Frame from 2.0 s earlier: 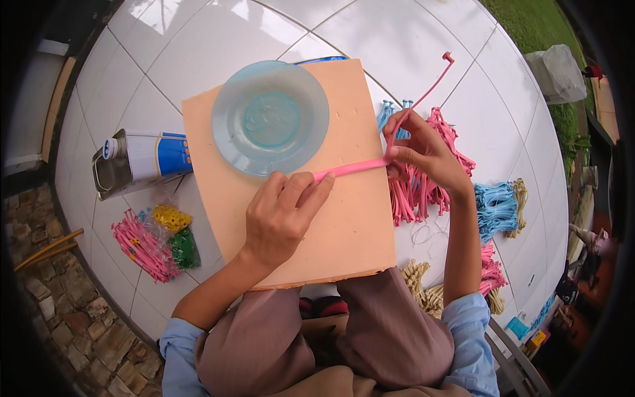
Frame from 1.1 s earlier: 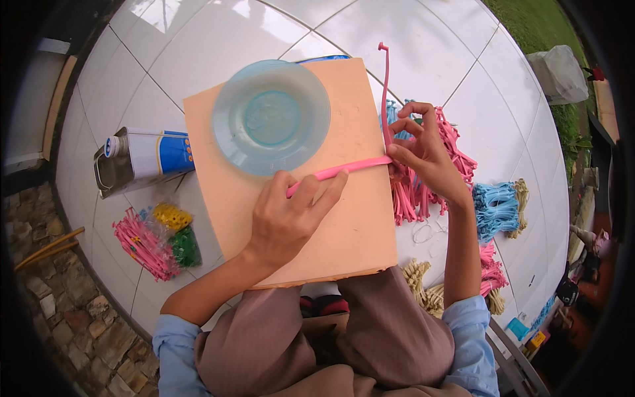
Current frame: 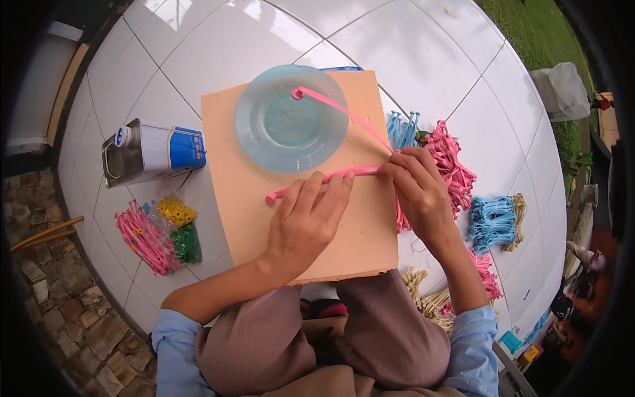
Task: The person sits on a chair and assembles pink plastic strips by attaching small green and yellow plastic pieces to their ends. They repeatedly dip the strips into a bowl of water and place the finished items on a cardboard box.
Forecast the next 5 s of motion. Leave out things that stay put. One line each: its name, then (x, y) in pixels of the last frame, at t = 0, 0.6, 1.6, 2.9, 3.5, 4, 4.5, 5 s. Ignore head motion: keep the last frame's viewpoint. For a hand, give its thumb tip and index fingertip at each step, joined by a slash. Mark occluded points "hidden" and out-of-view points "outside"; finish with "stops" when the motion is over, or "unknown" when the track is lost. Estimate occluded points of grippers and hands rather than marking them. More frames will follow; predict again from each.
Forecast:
translucent blue bowl: (292, 119) (292, 119) (292, 119) (292, 119) (290, 124) (333, 106) stops
right hand: (398, 181)/(391, 164) (381, 136)/(348, 103) (384, 135)/(351, 132) (395, 167)/(372, 165) (341, 106)/(333, 72) (401, 103)/(365, 75) (389, 113)/(343, 111) (397, 166)/(373, 164)

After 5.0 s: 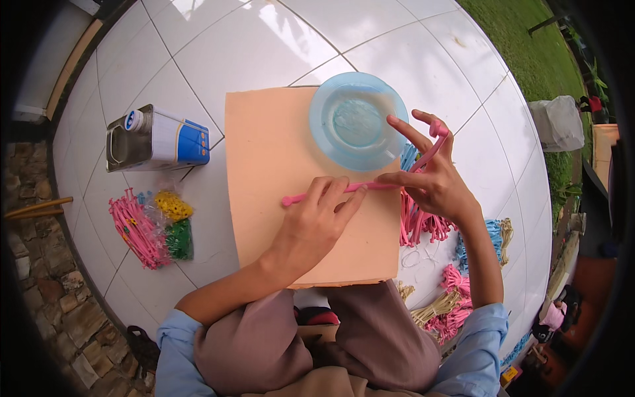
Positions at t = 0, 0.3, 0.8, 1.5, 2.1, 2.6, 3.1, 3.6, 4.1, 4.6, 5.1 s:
pink plastic V-shaped strap: (381, 186) (378, 169) (386, 187) hidden outside outside outside (446, 263) (387, 176) (386, 174) (378, 173)
left hand: (334, 214)/(357, 187) (332, 212)/(360, 185) (335, 209)/(359, 186) (404, 385)/outside (385, 393)/(401, 389) (384, 389)/(361, 373) unknown

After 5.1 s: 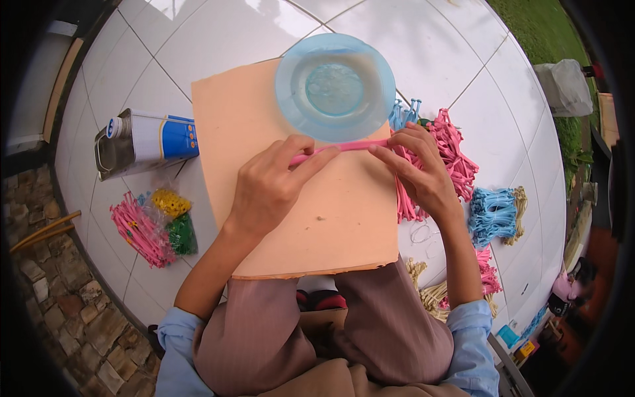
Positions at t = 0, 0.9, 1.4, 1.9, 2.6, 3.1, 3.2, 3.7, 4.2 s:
pink plastic V-shaped strap: (369, 145) (373, 145) (382, 145) (472, 262) (168, 222) (217, 154) (203, 164) (203, 190) (203, 190)
left hand: (310, 173)/(326, 150) (312, 172)/(328, 150) (313, 173)/(328, 153) (338, 277)/(350, 267) (194, 260)/(163, 198) (207, 165)/(209, 156) (197, 173)/(195, 162) (531, 320)/(549, 268) (410, 190)/(410, 172)
right hand: (392, 164)/(375, 145) (394, 159)/(365, 150) (393, 159)/(411, 129) (484, 308)/(551, 251) (140, 226)/(142, 195) (230, 164)/(240, 146) (225, 178)/(233, 158) (562, 310)/(588, 271) (414, 198)/(430, 188)

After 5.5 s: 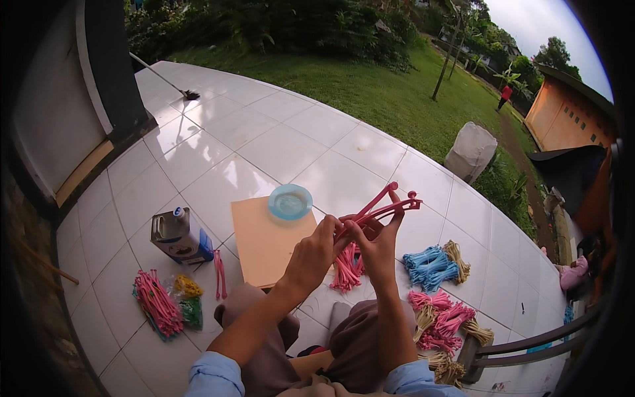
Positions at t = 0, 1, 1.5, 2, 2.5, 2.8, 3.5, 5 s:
pink plastic V-shaped strap: (369, 214) (354, 222) (383, 235) (352, 242) (345, 232) (324, 231) (319, 227) (314, 227)
left hand: (353, 236)/(337, 227) (350, 237)/(345, 240) (367, 255)/(363, 253) (324, 214)/(336, 217) (287, 231)/(288, 226) (277, 242)/(281, 237) (273, 247)/(284, 237) (289, 249)/(302, 230)
right hand: (353, 221)/(390, 195) (390, 216)/(434, 198) (404, 220)/(423, 198) (378, 231)/(370, 219) (374, 206)/(368, 212) (342, 213)/(333, 215) (326, 209)/(321, 213) (324, 215)/(308, 198)

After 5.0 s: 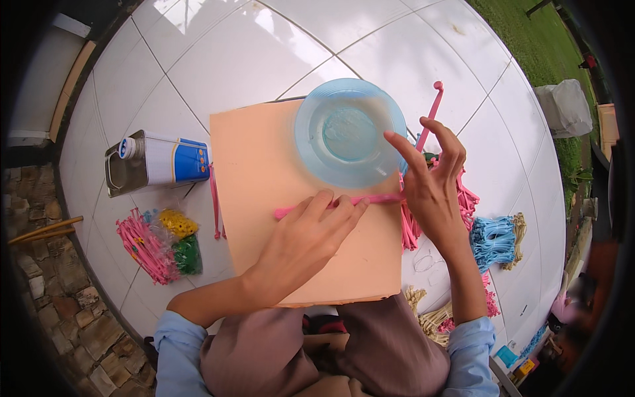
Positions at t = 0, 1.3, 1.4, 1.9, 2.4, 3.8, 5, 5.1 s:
pink plastic V-shaped strap: (391, 198) (382, 199) (380, 199) (394, 199) (402, 214) (493, 382) (394, 199) (390, 191)
left hand: (329, 233)/(364, 199) (328, 232)/(364, 198) (327, 232)/(364, 197) (327, 233)/(361, 197) (327, 233)/(353, 215) outside/(425, 393) (328, 206)/(331, 197) (325, 204)/(336, 192)
right hand: (415, 166)/(397, 132) (409, 201)/(389, 196) (406, 204)/(386, 199) (406, 188)/(425, 168) (414, 206)/(457, 177) outside/(519, 346) (409, 217)/(418, 145) (407, 209)/(416, 140)

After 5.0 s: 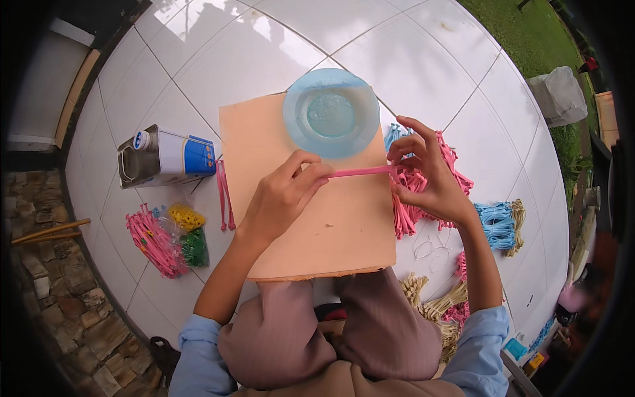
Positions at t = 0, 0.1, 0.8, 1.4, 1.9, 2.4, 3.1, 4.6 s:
left hand: (324, 181)/(326, 171) (321, 180)/(331, 168) (317, 181)/(333, 163) (318, 185)/(340, 165) stops
right hand: (397, 187)/(399, 120) (396, 181)/(397, 118) (394, 180)/(402, 121) (395, 179)/(394, 141) (395, 183)/(365, 163) (394, 169)/(381, 130) (346, 125)/(327, 111) (387, 183)/(385, 160)

